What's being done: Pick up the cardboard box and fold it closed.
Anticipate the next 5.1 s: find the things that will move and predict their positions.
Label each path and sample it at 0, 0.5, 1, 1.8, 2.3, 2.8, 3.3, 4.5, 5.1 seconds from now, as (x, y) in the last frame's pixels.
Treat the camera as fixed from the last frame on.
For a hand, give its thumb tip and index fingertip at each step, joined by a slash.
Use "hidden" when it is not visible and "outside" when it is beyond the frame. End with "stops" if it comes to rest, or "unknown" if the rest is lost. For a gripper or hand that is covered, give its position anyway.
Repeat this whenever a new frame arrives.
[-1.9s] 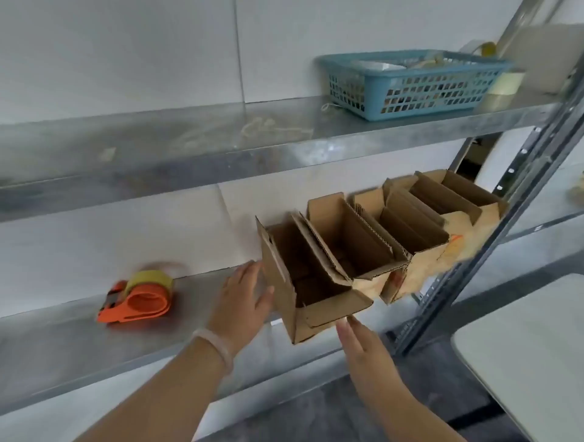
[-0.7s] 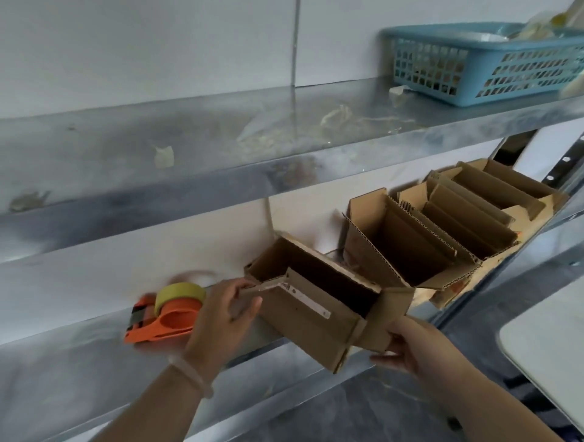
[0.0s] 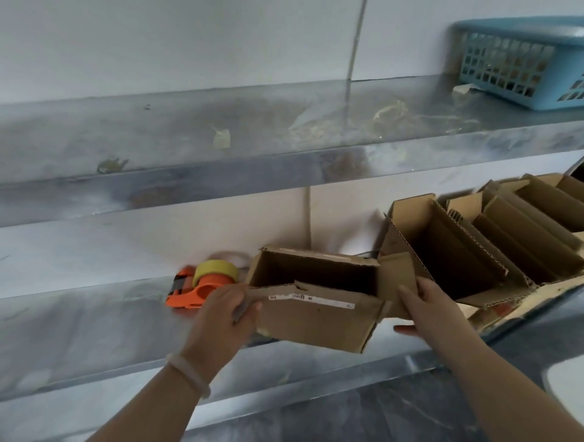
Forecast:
brown cardboard box with barcode labels: (315, 301) (318, 301) (317, 292) (309, 298) (312, 293) (315, 299) (311, 297) (308, 288) (304, 288)
left hand: (263, 302)/(255, 312) (256, 270)/(270, 267) (276, 272)/(281, 239) (239, 300)/(232, 285) (266, 299)/(254, 264) (269, 297)/(250, 248) (270, 293)/(273, 270) (294, 301)/(284, 275) (293, 295)/(282, 267)
right hand: (397, 286)/(396, 281) (384, 283)/(394, 254) (388, 271)/(378, 254) (359, 314)/(349, 287) (357, 314)/(343, 293) (353, 302)/(378, 243) (352, 293)/(345, 265) (333, 290)/(328, 267) (319, 296)/(323, 276)

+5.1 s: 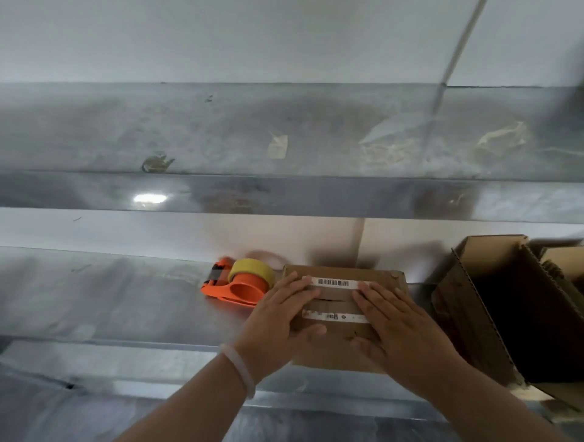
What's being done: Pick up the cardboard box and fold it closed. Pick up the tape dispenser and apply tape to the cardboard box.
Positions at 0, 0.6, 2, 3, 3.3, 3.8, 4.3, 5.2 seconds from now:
brown cardboard box with barcode labels: (339, 316) (335, 314) (329, 315) (329, 316) (331, 315) (331, 317) (337, 318) (336, 328)
orange tape dispenser with tape roll: (239, 283) (239, 283) (243, 283) (238, 296) (233, 298) (238, 281) (294, 278) (366, 288)
left hand: (326, 324)/(319, 286) (321, 327)/(322, 295) (257, 290)/(258, 251) (254, 293)/(244, 278) (240, 299)/(226, 301) (233, 280)/(225, 286) (267, 283)/(276, 285) (338, 297)/(359, 292)
right hand: (355, 329)/(363, 304) (350, 329)/(359, 298) (347, 338)/(352, 298) (347, 338)/(351, 299) (346, 337)/(352, 301) (346, 333)/(354, 302) (351, 320)/(356, 307) (404, 285)/(352, 278)

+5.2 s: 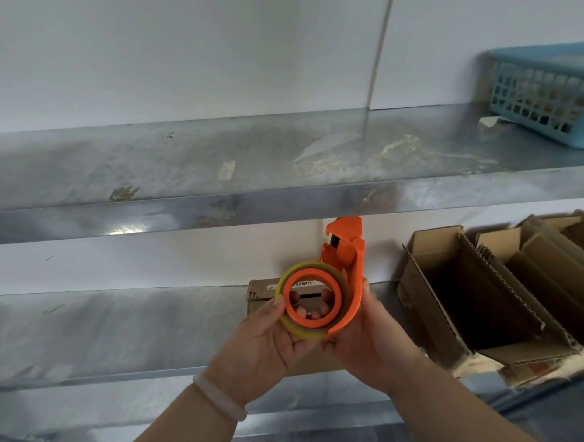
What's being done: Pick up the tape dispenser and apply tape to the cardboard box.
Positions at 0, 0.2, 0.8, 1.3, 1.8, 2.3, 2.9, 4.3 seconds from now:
orange tape dispenser with tape roll: (325, 284) (334, 285) (338, 291) (325, 298) (344, 319) (343, 334) (356, 324) (323, 285)
left hand: (297, 293)/(319, 289) (304, 301)/(326, 301) (359, 330)/(341, 273) (340, 324)/(327, 286) (309, 314)/(336, 300) (278, 269)/(276, 240) (236, 254)/(242, 251) (213, 279)/(219, 289)
right hand: (357, 277)/(314, 278) (363, 277)/(331, 285) (350, 314)/(331, 295) (337, 327)/(351, 263) (372, 337)/(357, 283) (379, 350)/(351, 294) (388, 344)/(359, 290) (323, 279)/(302, 256)

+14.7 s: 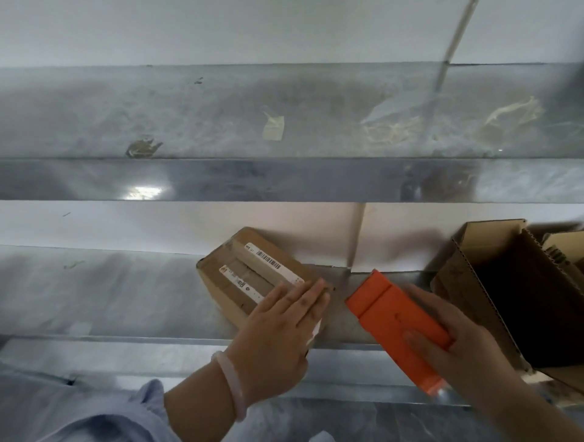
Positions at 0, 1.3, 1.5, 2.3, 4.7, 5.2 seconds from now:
brown cardboard box with barcode labels: (260, 287) (251, 305) (246, 309) (246, 309) (246, 309) hidden
orange tape dispenser with tape roll: (400, 328) (337, 332) (322, 348) (311, 357) hidden hidden
left hand: (311, 348)/(326, 294) (270, 309)/(271, 285) (266, 276)/(292, 265) (266, 285)/(273, 283) unknown
right hand: (400, 335)/(412, 285) (354, 376)/(349, 291) (344, 381)/(333, 301) (333, 395)/(321, 310) unknown

